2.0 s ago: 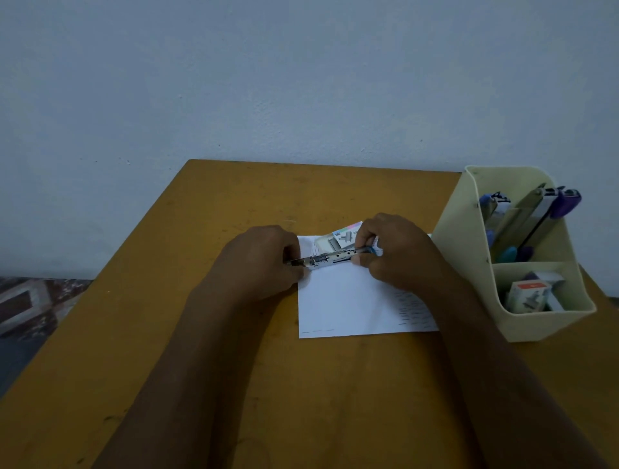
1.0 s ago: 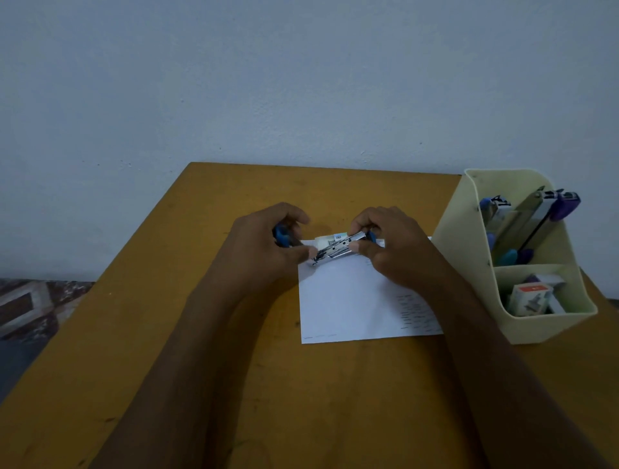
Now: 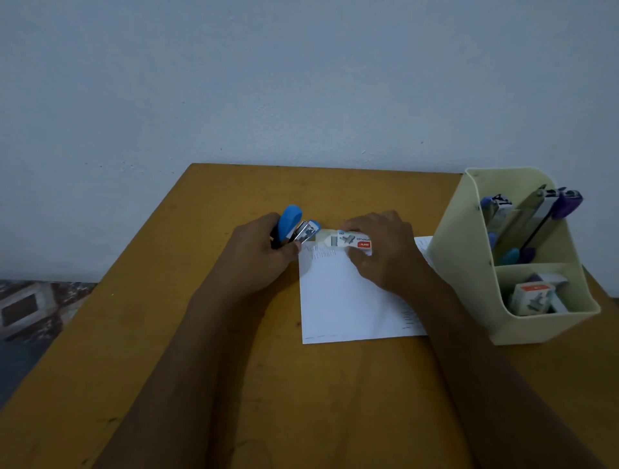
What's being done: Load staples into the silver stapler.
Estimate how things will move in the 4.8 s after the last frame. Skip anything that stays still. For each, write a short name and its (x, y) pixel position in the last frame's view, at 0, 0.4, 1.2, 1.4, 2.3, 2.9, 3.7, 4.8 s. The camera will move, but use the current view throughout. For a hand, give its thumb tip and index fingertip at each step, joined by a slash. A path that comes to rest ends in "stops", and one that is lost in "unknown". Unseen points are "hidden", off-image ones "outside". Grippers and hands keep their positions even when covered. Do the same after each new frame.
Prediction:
silver stapler with blue tip: (290, 230) (289, 237) (274, 247) (275, 250) (273, 248) (284, 252) (304, 260) (301, 257)
small white staple box: (346, 241) (360, 229) (339, 220) stops
left hand: (300, 237)/(287, 238) (295, 248)/(287, 245) (280, 258)/(280, 241) (279, 261)/(281, 243) (285, 255)/(281, 246) (293, 264)/(294, 246) (325, 273)/(312, 237) (334, 266)/(314, 246)
right hand: (350, 248)/(342, 227) (363, 232)/(365, 217) (333, 242)/(335, 232) (334, 242)/(335, 233) (337, 236)/(340, 230) (335, 238)/(339, 227) (337, 236)/(339, 231) (336, 238)/(337, 235)

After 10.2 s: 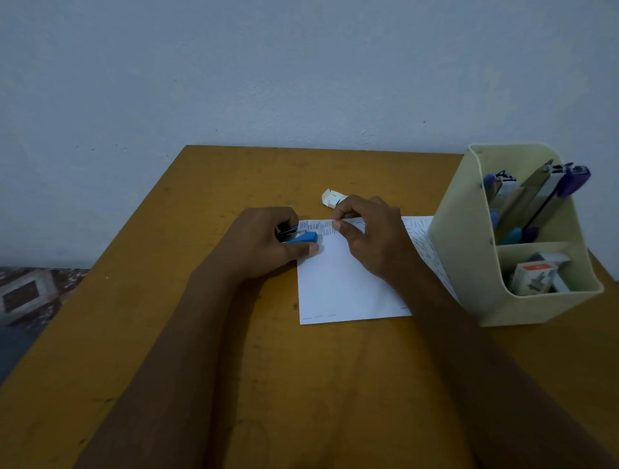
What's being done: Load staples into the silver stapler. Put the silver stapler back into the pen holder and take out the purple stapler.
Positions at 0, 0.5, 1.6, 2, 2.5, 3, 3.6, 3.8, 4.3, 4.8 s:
silver stapler with blue tip: (292, 236) (292, 233) (288, 213) (307, 195) (531, 126) (544, 187) (519, 205) (516, 207) (515, 200) (515, 200)
silver stapler with light teal tip: (527, 202) (527, 202) (527, 202) (527, 202) (527, 202) (527, 202) (527, 202) (526, 203) (570, 171) (474, 119)
left hand: (320, 242)/(301, 234) (320, 239)/(299, 236) (306, 220)/(291, 199) (313, 199)/(310, 189) (518, 121)/(536, 67) (548, 177)/(559, 145) (552, 186)/(536, 162) (553, 181)/(536, 160) (606, 123)/(588, 125) (447, 62)/(434, 75)
right hand: (332, 223)/(332, 219) (333, 223)/(332, 220) (340, 229)/(332, 220) (368, 220)/(353, 215) (574, 166)/(549, 151) (562, 200)/(567, 152) (558, 198)/(568, 153) (561, 198)/(567, 154) (556, 188)/(570, 142) (468, 141)/(489, 104)

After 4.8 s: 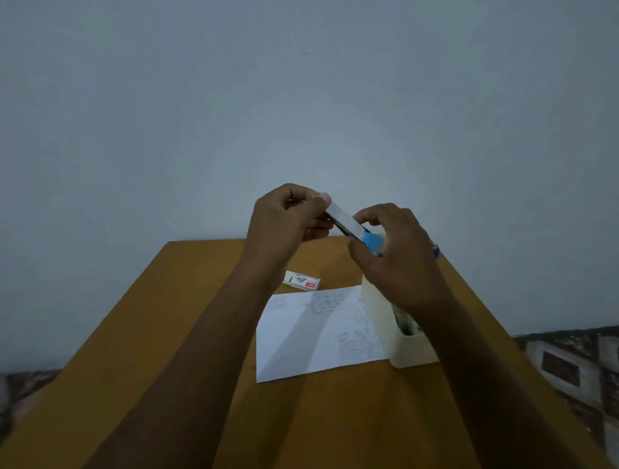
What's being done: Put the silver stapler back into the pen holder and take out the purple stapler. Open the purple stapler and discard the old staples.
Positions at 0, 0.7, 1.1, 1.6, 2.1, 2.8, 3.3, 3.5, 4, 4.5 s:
silver stapler with light teal tip: (348, 223) (298, 275) (303, 288) (304, 299) (295, 297) (287, 301) (295, 311) (298, 307) (297, 310) (302, 303)
left hand: (322, 197)/(321, 202) (274, 276)/(289, 285) (295, 294)/(299, 288) (296, 300)/(301, 298) (287, 287)/(287, 285) (266, 311)/(265, 304) (286, 318)/(283, 298) (301, 313)/(301, 280) (302, 314)/(307, 290) (293, 303)/(288, 306)
right hand: (346, 236)/(354, 215) (307, 268)/(305, 262) (311, 282)/(312, 278) (315, 291)/(312, 290) (309, 290)/(313, 283) (328, 276)/(330, 272) (324, 277)/(325, 271) (323, 280)/(323, 274) stops

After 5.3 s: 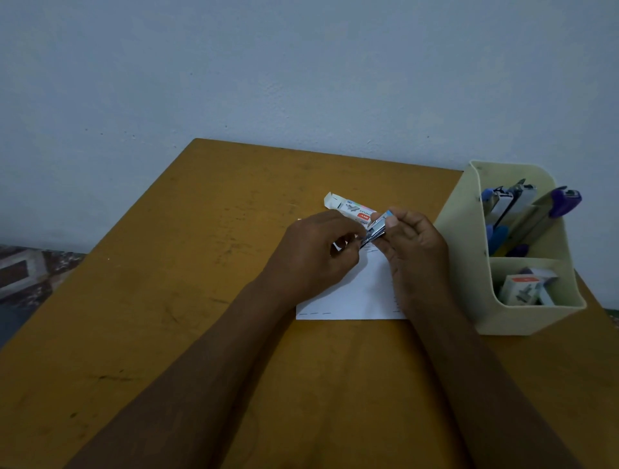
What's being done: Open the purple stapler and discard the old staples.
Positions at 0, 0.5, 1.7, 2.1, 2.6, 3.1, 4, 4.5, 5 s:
silver stapler with light teal tip: (363, 238) (360, 243) (364, 239) (359, 244) (358, 244) (357, 245) (333, 263) stops
small strip of staples: hidden hidden hidden hidden hidden hidden (329, 226) (324, 232) (320, 235)
left hand: (357, 243)/(363, 232) (348, 248)/(342, 251) (359, 243)/(364, 234) (346, 248)/(355, 236) (348, 253)/(354, 246) (350, 252)/(343, 252) (326, 221)/(328, 216) (323, 223)/(324, 227) (318, 229)/(321, 225)
right hand: (388, 217)/(389, 208) (388, 219)/(390, 212) (392, 215)/(385, 212) (391, 215)/(385, 213) (384, 215)/(382, 213) (384, 217)/(385, 215) (379, 237)/(378, 238) stops

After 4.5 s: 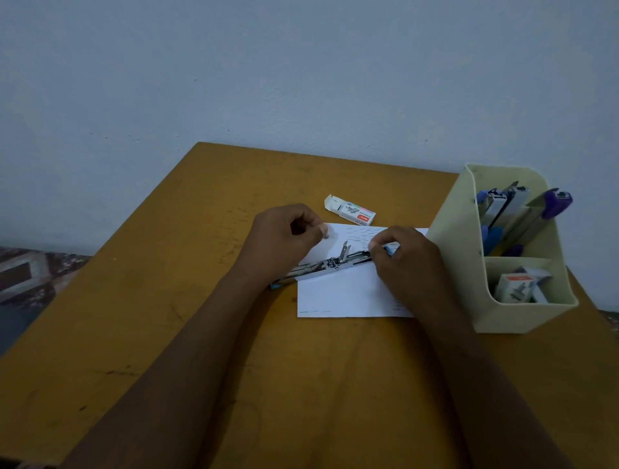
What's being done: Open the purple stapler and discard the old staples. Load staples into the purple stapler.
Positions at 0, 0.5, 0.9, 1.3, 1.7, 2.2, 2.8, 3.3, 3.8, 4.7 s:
small strip of staples: (325, 233) (320, 236) (328, 226) (334, 210) (422, 217) outside hidden hidden hidden hidden
left hand: (323, 224)/(324, 228) (319, 230)/(322, 226) (322, 221)/(327, 219) (328, 202)/(327, 209) (411, 209)/(411, 214) outside outside outside (449, 247)/(504, 276) (310, 215)/(323, 207)
right hand: (376, 243)/(374, 245) (377, 242)/(374, 242) (375, 231)/(371, 226) (377, 217)/(372, 218) (488, 217)/(483, 217) outside outside outside (568, 280)/(557, 281) (356, 215)/(365, 206)

